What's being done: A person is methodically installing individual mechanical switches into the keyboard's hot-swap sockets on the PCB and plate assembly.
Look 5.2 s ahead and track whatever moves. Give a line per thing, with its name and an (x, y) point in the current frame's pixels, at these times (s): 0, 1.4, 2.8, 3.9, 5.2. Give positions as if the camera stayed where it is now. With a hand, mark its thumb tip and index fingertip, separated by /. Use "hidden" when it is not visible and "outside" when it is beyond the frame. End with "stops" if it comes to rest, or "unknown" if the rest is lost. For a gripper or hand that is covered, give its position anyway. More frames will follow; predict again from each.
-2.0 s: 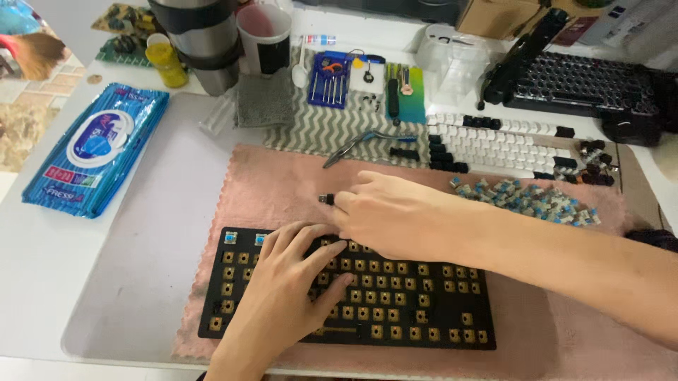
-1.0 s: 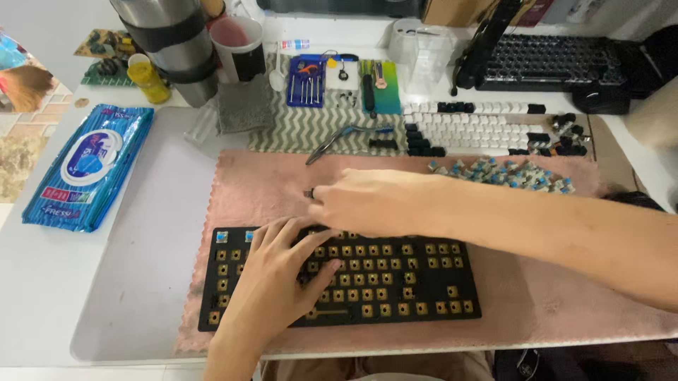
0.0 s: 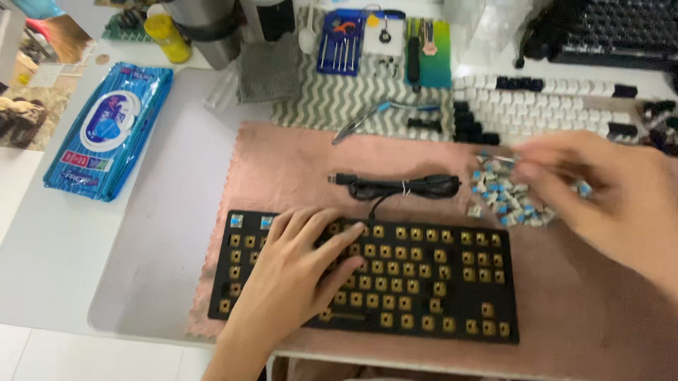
small silver precision screwdriver: (530, 164) (634, 152) (512, 186) (449, 197) hidden
left hand: (360, 259)/(364, 228) (370, 74)/(370, 56) (363, 230)/(400, 236) (390, 183)/(394, 182) (367, 165)/(362, 159)
right hand: (523, 175)/(510, 140) (647, 145)/(633, 152) (513, 174)/(503, 186) (436, 210)/(428, 201) (399, 227)/(442, 215)

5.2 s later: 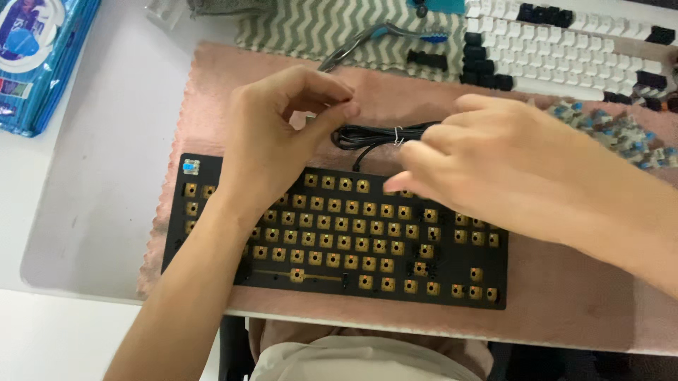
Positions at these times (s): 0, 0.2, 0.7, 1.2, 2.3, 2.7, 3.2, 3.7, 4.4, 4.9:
small silver precision screwdriver: hidden hidden hidden (479, 162) (532, 181) (530, 182) (542, 180) (512, 196) hidden hidden
left hand: (356, 108)/(349, 100) (360, 113)/(348, 109) (353, 106)/(357, 100) (441, 181)/(452, 171) (527, 189)/(523, 189) (524, 188)/(524, 188) (523, 187)/(525, 187) (476, 198)/(501, 207) (482, 206)/(495, 213) (485, 205)/(488, 216)
right hand: (390, 188)/(442, 176) (384, 198)/(463, 176) (436, 162)/(464, 172) (524, 150)/(498, 146) (603, 166)/(554, 169) (580, 169)/(553, 176) (585, 155)/(562, 172) (558, 175)/(555, 192) (551, 180)/(562, 198) (543, 180)/(556, 198)

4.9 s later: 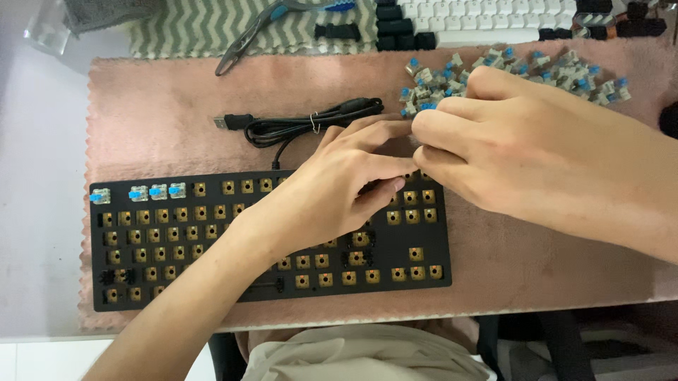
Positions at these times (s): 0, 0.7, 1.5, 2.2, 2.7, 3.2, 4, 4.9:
small silver precision screwdriver: hidden hidden hidden (595, 193) (581, 277) (477, 325) (453, 211) (441, 196)
left hand: (401, 179)/(409, 189) outside outside outside (364, 261)/(378, 250) (392, 300)/(402, 289) (371, 233)/(425, 215) (354, 216)/(396, 182)
right hand: (462, 140)/(478, 157) (449, 177)/(460, 159) (489, 154)/(531, 156) (613, 209)/(607, 191) (573, 286)/(578, 258) (469, 328)/(486, 317) (442, 213)/(440, 210) (418, 210)/(430, 186)

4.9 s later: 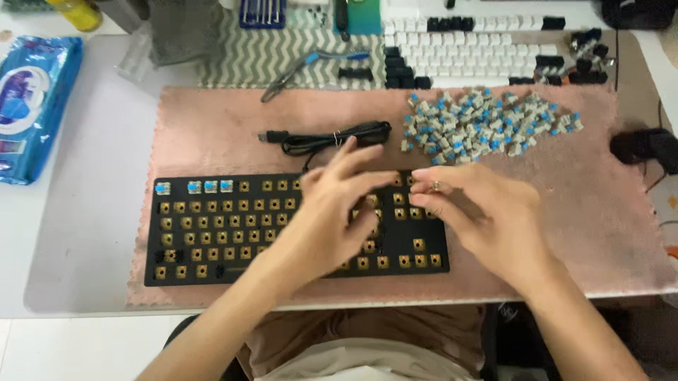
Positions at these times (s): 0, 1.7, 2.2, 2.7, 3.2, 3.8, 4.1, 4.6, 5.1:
small silver precision screwdriver: (432, 187) hidden (478, 229) (482, 271) (458, 256) (446, 245) (440, 250) (427, 253) (428, 260)
right hand: (415, 200)/(423, 179) (415, 185)/(425, 182) (481, 224)/(513, 209) (491, 261)/(513, 249) (467, 252)/(493, 238) (455, 247)/(484, 233) (450, 245)/(464, 232) (438, 255)/(439, 245) (439, 264)/(426, 249)

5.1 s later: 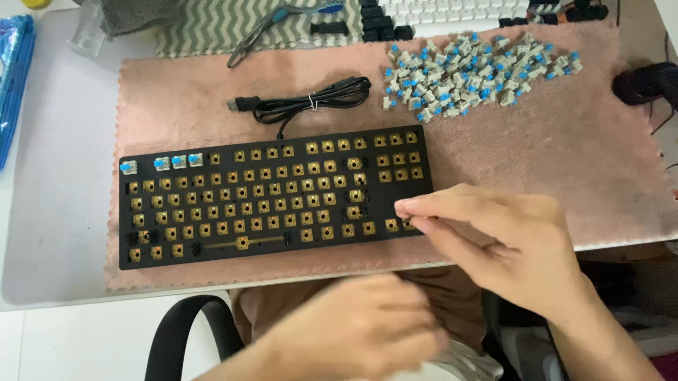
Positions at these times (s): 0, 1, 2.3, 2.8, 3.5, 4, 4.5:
small silver precision screwdriver: (408, 221) hidden outside outside (271, 19) (228, 109) (298, 111)
left hand: (437, 342)/(426, 335) (498, 321)/(504, 292) unknown
right hand: (420, 224)/(405, 209) (414, 213)/(395, 190) outside outside outside (221, 123)/(219, 117) (283, 125)/(274, 128)

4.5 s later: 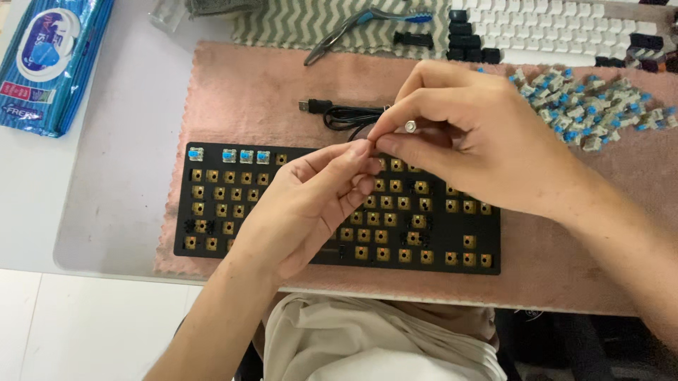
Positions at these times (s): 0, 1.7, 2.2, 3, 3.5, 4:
small silver precision screwdriver: (403, 129) hidden hidden (375, 183) (370, 197) hidden
left hand: (361, 153)/(378, 149) (358, 158)/(359, 161) (367, 159)/(369, 159) (353, 216)/(375, 205) (356, 224)/(371, 220) (297, 191)/(322, 183)

